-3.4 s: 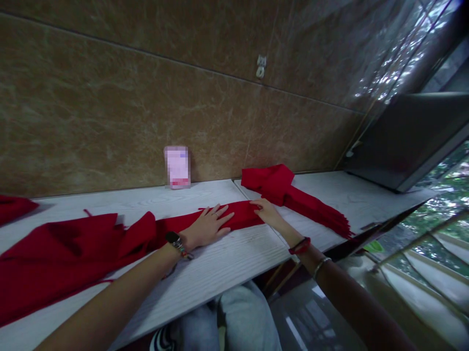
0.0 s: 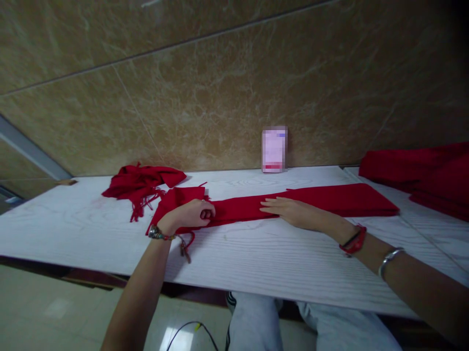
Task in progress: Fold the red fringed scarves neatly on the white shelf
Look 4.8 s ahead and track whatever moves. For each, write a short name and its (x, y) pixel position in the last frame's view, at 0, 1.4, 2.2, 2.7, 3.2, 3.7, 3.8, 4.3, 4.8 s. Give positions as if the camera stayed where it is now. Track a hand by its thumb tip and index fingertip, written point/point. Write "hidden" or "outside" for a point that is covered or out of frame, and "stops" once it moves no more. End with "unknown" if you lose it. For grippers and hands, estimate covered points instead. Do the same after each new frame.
long red fringed scarf: (245, 209) (244, 207) (253, 203) (247, 208) (241, 211) (245, 212) (246, 211) (232, 215) (230, 216)
left hand: (205, 220)/(212, 220) (211, 218)/(224, 209) (249, 209)/(252, 205) (231, 209)/(239, 200) (165, 210)/(168, 212) (177, 205)/(181, 200) (176, 209)/(180, 202) (125, 214)/(123, 200) (129, 214)/(134, 205)
right hand: (277, 214)/(259, 212) (276, 219)/(260, 207) (292, 214)/(274, 202) (287, 211)/(267, 205) (269, 223)/(257, 210) (280, 225)/(268, 209) (280, 225)/(267, 209) (280, 226)/(267, 210) (281, 230)/(268, 213)

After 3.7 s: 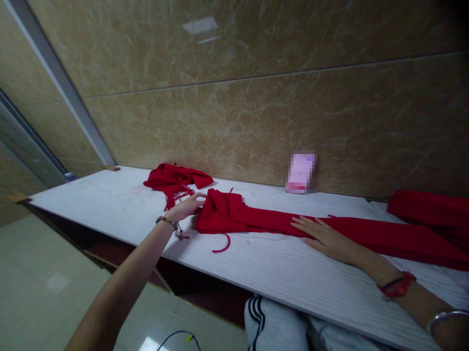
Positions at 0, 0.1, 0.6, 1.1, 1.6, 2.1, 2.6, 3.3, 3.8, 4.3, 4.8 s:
long red fringed scarf: (267, 221) (268, 221) (255, 222) (252, 223) (247, 221) (242, 224) (242, 225) (246, 218) (248, 221) stops
left hand: (207, 203)/(210, 200) (205, 206)/(207, 201) (163, 201)/(162, 190) (164, 202)/(167, 196) (193, 207)/(203, 204) (187, 221)/(194, 216) (189, 226)/(199, 227) (215, 215)/(231, 213) (211, 226)/(230, 224) (206, 220)/(229, 219) (213, 226)/(229, 229)
right hand: (301, 241)/(290, 224) (301, 241)/(289, 224) (301, 242)/(289, 225) (302, 246)/(289, 228) (286, 233)/(273, 224) (288, 238)/(274, 231) (292, 237)/(276, 232) (288, 233)/(271, 227) stops

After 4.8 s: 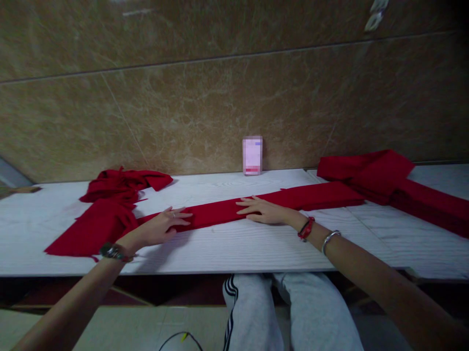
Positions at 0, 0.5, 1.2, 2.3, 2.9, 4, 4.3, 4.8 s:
long red fringed scarf: (211, 214) (201, 211) (217, 207) (213, 205) (210, 206) (208, 204) (212, 204) (211, 205)
left hand: (175, 227)/(194, 225) (232, 215)/(239, 205) (251, 208)/(258, 204) (240, 214)/(251, 207) (247, 212)/(256, 205) (230, 214)/(241, 208) (256, 208)/(262, 199) (254, 211)/(261, 202)
right hand: (246, 215)/(235, 213) (254, 207)/(245, 198) (287, 207)/(271, 202) (294, 207)/(278, 203) (300, 198)/(282, 196) (301, 204)/(288, 200) (273, 197)/(267, 186) (323, 188)/(320, 182)

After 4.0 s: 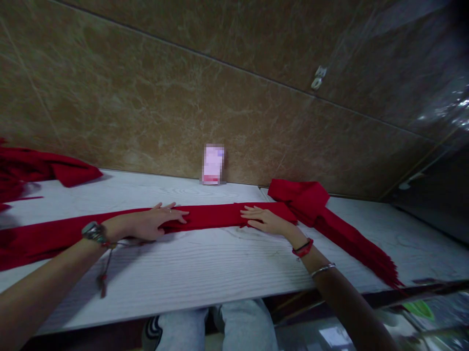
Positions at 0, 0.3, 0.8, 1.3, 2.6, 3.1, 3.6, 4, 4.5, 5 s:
long red fringed scarf: (143, 216) (151, 216) (152, 217) (145, 219) (118, 221) (137, 225) (146, 223) (128, 221) (131, 220) (146, 215)
left hand: (171, 230)/(188, 223) (204, 225)/(213, 215) (202, 228)/(212, 218) (190, 226)/(194, 211) (168, 224)/(174, 208) (96, 226)/(110, 212) (135, 238)/(150, 223) (177, 223)/(182, 208) (182, 229)/(185, 210) (177, 225)/(183, 209)
right hand: (250, 224)/(239, 218) (225, 213)/(221, 201) (271, 209)/(269, 202) (200, 219)/(198, 206) (193, 229)/(188, 214) (193, 231)/(187, 217) (198, 228)/(193, 215) (193, 225)/(191, 211) (194, 225)/(192, 210) (274, 213)/(270, 203)

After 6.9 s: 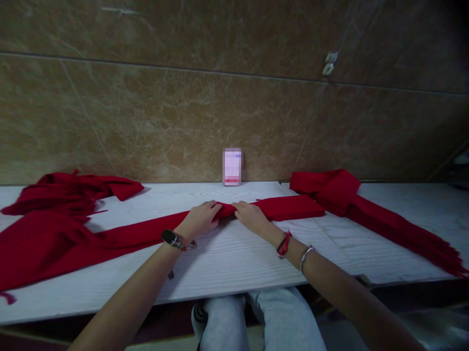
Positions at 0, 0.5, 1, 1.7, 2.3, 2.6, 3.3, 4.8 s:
long red fringed scarf: (165, 226) (167, 228) (189, 219) (219, 214) (208, 204) (211, 210) (215, 210) (223, 212)
left hand: (215, 219)/(221, 209) (215, 214)/(223, 201) (250, 192)/(257, 176) (281, 203)/(291, 189) (252, 191)/(263, 186) (256, 204)/(265, 200) (262, 202)/(270, 199) (278, 200)/(284, 199)
right hand: (237, 211)/(231, 207) (240, 206)/(231, 196) (265, 181)/(257, 165) (319, 191)/(312, 178) (313, 203)/(303, 195) (316, 204)/(306, 195) (316, 208)/(306, 198) (322, 203)/(310, 195)

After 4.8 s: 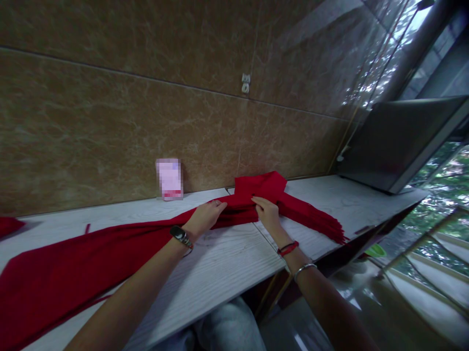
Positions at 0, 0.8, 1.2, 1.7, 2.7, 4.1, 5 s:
long red fringed scarf: (155, 238) (154, 238) (154, 237) (160, 238) (152, 241) (146, 240) (150, 242)
left hand: (217, 212)/(224, 209) (214, 222)/(229, 212) (221, 223)/(227, 214) (228, 222)/(230, 210) (223, 227)/(223, 211) (209, 216)/(213, 207) (82, 251)/(86, 239)
right hand: (257, 207)/(247, 201) (255, 210)/(245, 206) (251, 209)/(244, 202) (243, 193)/(242, 189) (231, 211)/(227, 201) (225, 213)/(220, 204) (153, 244)/(147, 228)

